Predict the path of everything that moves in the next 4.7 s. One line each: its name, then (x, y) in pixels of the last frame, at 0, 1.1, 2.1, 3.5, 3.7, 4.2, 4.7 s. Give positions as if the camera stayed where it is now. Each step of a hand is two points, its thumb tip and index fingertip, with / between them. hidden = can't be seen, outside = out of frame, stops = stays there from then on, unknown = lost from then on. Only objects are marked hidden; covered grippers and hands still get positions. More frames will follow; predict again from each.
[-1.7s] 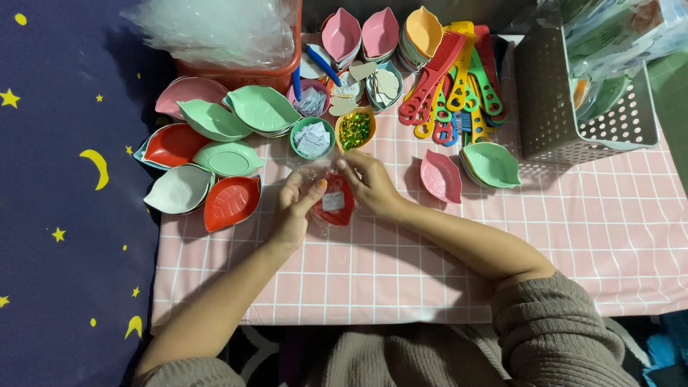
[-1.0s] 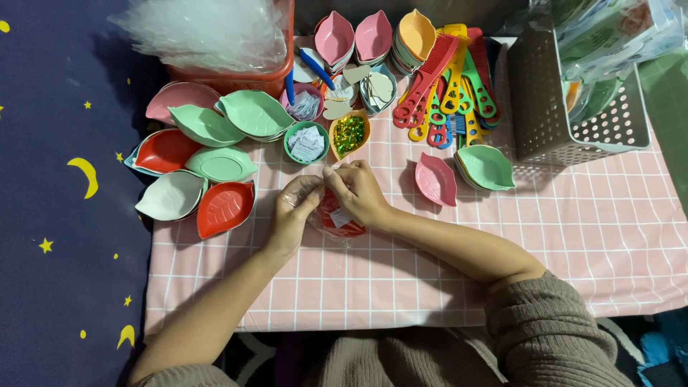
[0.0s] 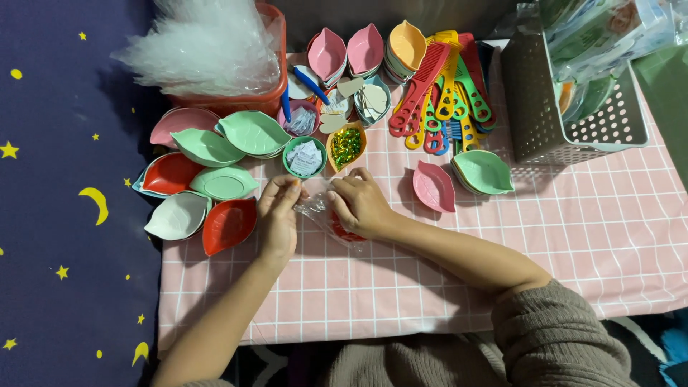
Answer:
red leaf dish in clear bag: (342, 220) (368, 215) (373, 223) (371, 241) (371, 243) (365, 232) (365, 227)
left hand: (297, 181)/(299, 178) (356, 181)/(356, 179) (348, 180)/(345, 175) (369, 218)/(376, 203) (370, 228)/(372, 211) (358, 215)/(363, 207) (358, 213)/(362, 204)
right hand: (331, 194)/(335, 200) (360, 180)/(355, 187) (350, 192)/(355, 193) (348, 201)/(343, 205) (346, 191)/(339, 195) (347, 139)/(349, 139) (345, 142)/(347, 138)

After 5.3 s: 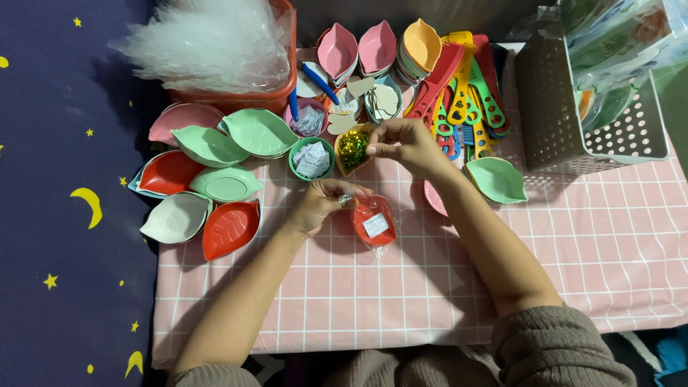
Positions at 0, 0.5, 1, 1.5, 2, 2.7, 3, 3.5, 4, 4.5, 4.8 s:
red leaf dish in clear bag: (373, 220) (375, 214) (374, 215) (373, 214) (378, 220) (357, 236) (353, 244) (345, 224) (357, 213) (358, 210) (366, 206)
gold twist tie: (368, 154) (361, 187) (356, 190) (352, 189) (354, 190) (356, 198) (357, 208) (355, 193) (360, 183) (361, 183) hidden
left hand: (363, 202)/(363, 194) (364, 196)/(359, 184) (360, 192)/(352, 189) (357, 192)/(346, 186) (363, 191)/(352, 186) (358, 191)/(347, 175) (364, 206)/(352, 181) (359, 191)/(345, 178) (362, 189)/(355, 177) (361, 190)/(357, 183) (379, 209)/(366, 185)
right hand: (361, 154)/(364, 147) (360, 191)/(364, 186) (348, 196)/(353, 186) (356, 188)/(355, 181) (361, 186)/(362, 189) (359, 194)/(362, 181) (357, 209)/(347, 185) (360, 191)/(361, 191) (361, 181)/(363, 179) (361, 181)/(365, 180) (368, 179)/(369, 173)

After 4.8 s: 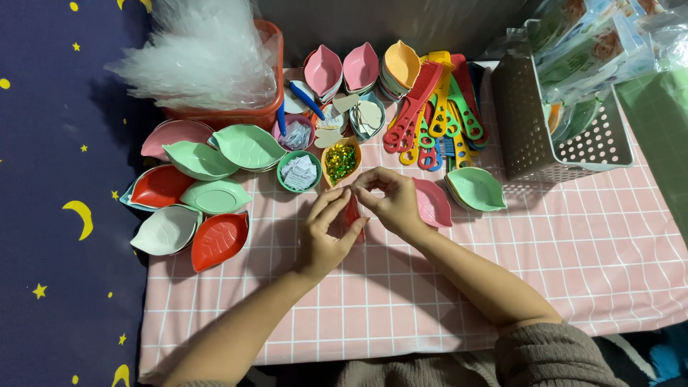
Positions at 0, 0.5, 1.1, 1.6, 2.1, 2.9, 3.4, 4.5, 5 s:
red leaf dish in clear bag: (351, 215) (353, 219) (349, 214) (352, 224) (397, 181) (610, 128) (555, 142) hidden (556, 148)
left hand: (364, 218)/(351, 195) (370, 220)/(359, 203) (366, 221)/(352, 189) (344, 205)/(352, 184) (349, 207)/(345, 174) (362, 216)/(369, 200) (360, 220)/(371, 203) (346, 204)/(353, 192) (205, 99)/(208, 103)
right hand: (353, 189)/(354, 184) (357, 197)/(361, 192) (353, 194)/(355, 187) (361, 183)/(355, 171) (412, 151)/(410, 147) (664, 98)/(666, 91) (575, 136)/(565, 129) (510, 150)/(511, 119) (413, 188)/(408, 165)

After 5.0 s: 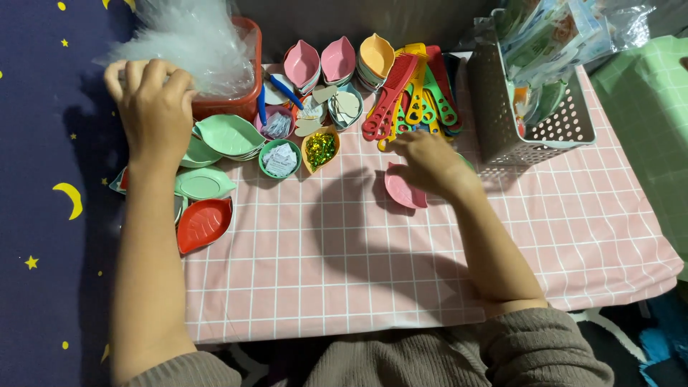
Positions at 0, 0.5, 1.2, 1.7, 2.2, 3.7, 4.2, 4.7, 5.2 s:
pink leaf dish: (404, 189) (404, 189) (404, 189) (404, 189) (404, 189) (405, 186) (358, 147) (322, 173) (318, 190)
clear plastic bag: hidden (180, 67) (331, 234) (331, 231) (331, 234) (333, 239) (331, 235) (330, 240) (309, 241)
left hand: (186, 87)/(187, 90) (127, 47)/(141, 49) (322, 198)/(312, 181) (317, 202)/(306, 191) (316, 203)/(305, 204) (316, 205)/(314, 207) (314, 202)/(313, 203) (317, 207)/(316, 207) (304, 196)/(302, 196)
right hand: (388, 170)/(384, 149) (346, 211)/(338, 189) (323, 189)/(313, 176) (327, 192)/(321, 180) (328, 195)/(328, 189) (396, 178)/(382, 166) (375, 124)/(374, 121) (318, 142)/(323, 145) (315, 162)/(320, 162)

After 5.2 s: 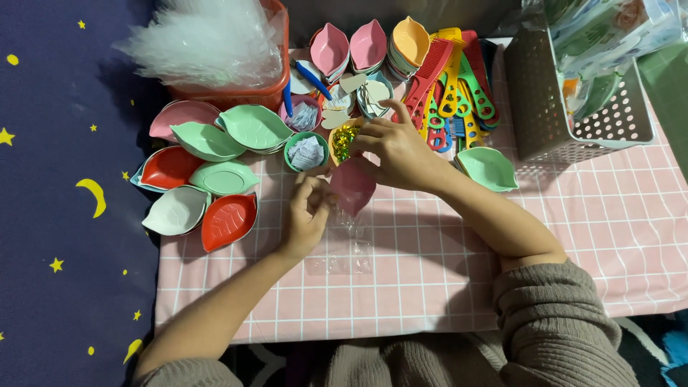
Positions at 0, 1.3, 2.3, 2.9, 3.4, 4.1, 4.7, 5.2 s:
pink leaf dish: (353, 186) (350, 209) (346, 203) (343, 196) (339, 207) (340, 219) stops
clear plastic bag: (340, 239) (342, 249) (351, 238) (352, 234) (348, 232) (339, 234) (342, 216) (340, 212)
small white paper label: hidden hidden (337, 179) (342, 195) (339, 202) (340, 214) stops
left hand: (335, 192)/(332, 191) (341, 196)/(336, 184) (339, 193)/(331, 180) (336, 190)/(327, 178) (333, 186)/(325, 177) (330, 190)/(321, 183) (332, 198)/(329, 174) (330, 193)/(332, 184)
right hand: (349, 156)/(355, 156) (306, 157)/(308, 151) (338, 173)/(340, 169) (331, 158)/(331, 155) (332, 177)/(322, 171) (335, 192)/(331, 190) (347, 173)/(348, 177) (350, 169)/(354, 155)

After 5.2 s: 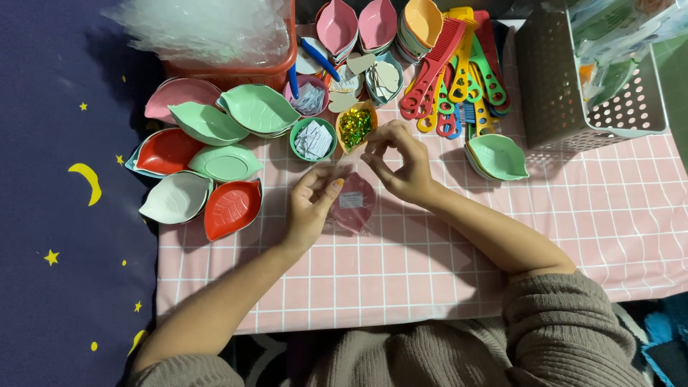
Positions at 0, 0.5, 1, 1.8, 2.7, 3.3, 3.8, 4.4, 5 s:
pink leaf dish: (351, 202) (348, 188) (350, 201) (356, 208) (354, 195) (350, 198) (351, 178) (349, 184) (357, 200)
clear plastic bag: (350, 199) (348, 185) (348, 197) (353, 206) (354, 192) (348, 195) (350, 176) (348, 182) (354, 201)
small white paper label: (350, 200) (344, 186) (348, 199) (356, 209) (355, 195) (348, 198) (349, 181) (347, 185) (357, 204)
left hand: (340, 179)/(341, 169) (324, 178)/(320, 178) (343, 181)/(338, 179) (351, 186)/(346, 185) (336, 178)/(334, 176) (335, 178)/(322, 176) (331, 174)/(333, 158) (344, 180)/(333, 156) (340, 178)/(346, 168)
right hand: (361, 154)/(366, 139) (354, 148)/(336, 156) (352, 159)/(340, 168) (353, 164)/(356, 181) (360, 149)/(342, 161) (349, 168)/(343, 170) (364, 148)/(359, 144) (355, 147)/(336, 154) (346, 155)/(333, 157)

